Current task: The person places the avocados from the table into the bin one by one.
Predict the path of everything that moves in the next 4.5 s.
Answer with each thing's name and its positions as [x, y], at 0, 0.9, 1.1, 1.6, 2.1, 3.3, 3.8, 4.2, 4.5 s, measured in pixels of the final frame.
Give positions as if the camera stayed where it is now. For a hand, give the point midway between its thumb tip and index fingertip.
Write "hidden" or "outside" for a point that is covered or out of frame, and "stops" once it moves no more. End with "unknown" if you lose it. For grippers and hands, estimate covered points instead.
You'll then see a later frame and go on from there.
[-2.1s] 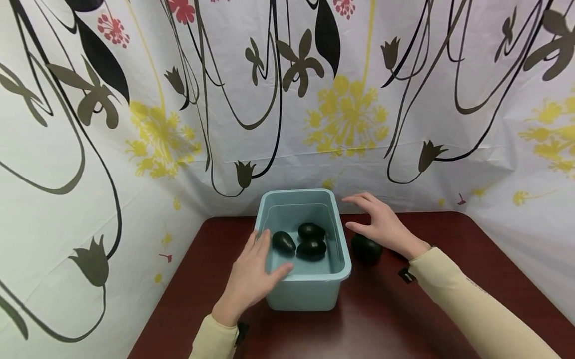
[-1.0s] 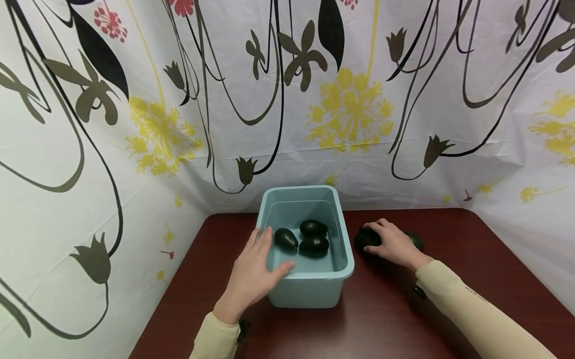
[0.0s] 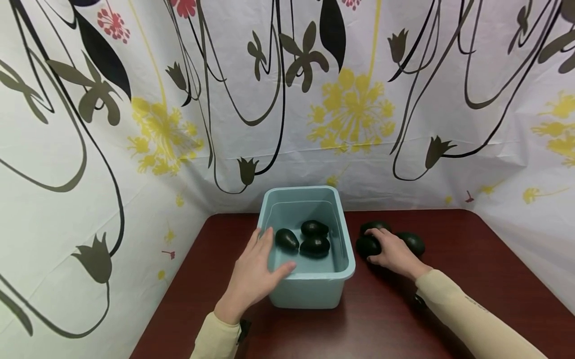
dark green avocado: [369, 246] [370, 247] [371, 247] [371, 247] [374, 245] [376, 232] [374, 227] [373, 222] [370, 220]
right hand: [372, 245] [371, 247] [372, 247] [372, 248] [374, 244] [375, 230] [375, 225] [373, 222] [372, 219]

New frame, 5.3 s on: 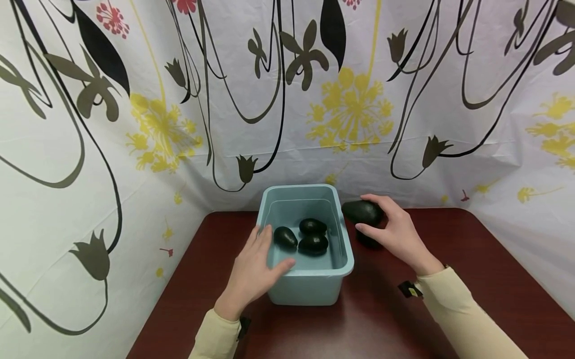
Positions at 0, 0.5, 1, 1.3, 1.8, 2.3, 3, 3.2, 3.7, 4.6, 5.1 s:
dark green avocado: [362, 212] [351, 212] [331, 216] [321, 221] [313, 222] [310, 219] [305, 216] [303, 215] [298, 255] stops
right hand: [364, 212] [354, 211] [335, 216] [324, 221] [315, 222] [310, 221] [306, 218] [304, 217] [304, 214] [306, 209] [314, 204]

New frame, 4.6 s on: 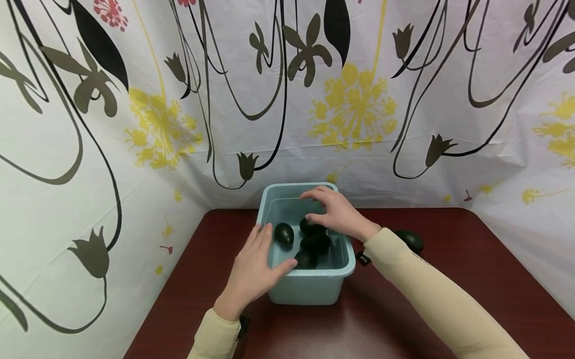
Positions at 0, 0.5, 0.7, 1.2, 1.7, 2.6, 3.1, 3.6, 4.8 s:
right hand: [308, 209] [316, 203] [322, 201] [339, 199] [351, 203] [369, 216] [376, 226] [378, 232] [377, 233]

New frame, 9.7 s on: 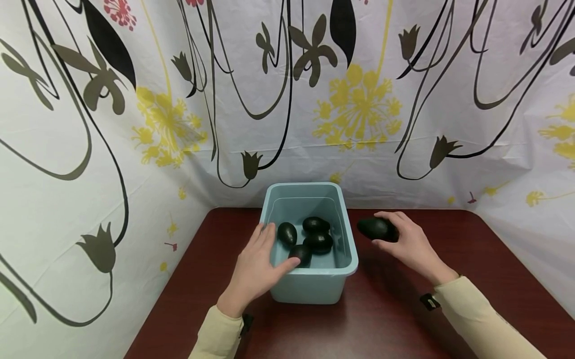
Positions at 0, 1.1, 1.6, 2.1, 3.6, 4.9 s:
dark green avocado: [377, 229] [373, 227] [371, 224] [365, 223] [356, 222] [344, 223]
right hand: [378, 228] [375, 227] [374, 225] [369, 224] [361, 223] [348, 224]

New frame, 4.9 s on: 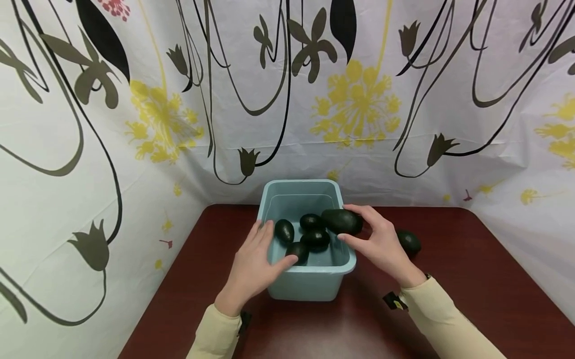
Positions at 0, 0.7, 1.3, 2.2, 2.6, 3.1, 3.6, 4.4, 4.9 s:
dark green avocado: [342, 221] [336, 223] [332, 225] [329, 231] [329, 231] [280, 252] stops
right hand: [347, 222] [340, 223] [334, 225] [329, 231] [330, 230] [331, 231] [335, 227] [347, 224] [358, 226]

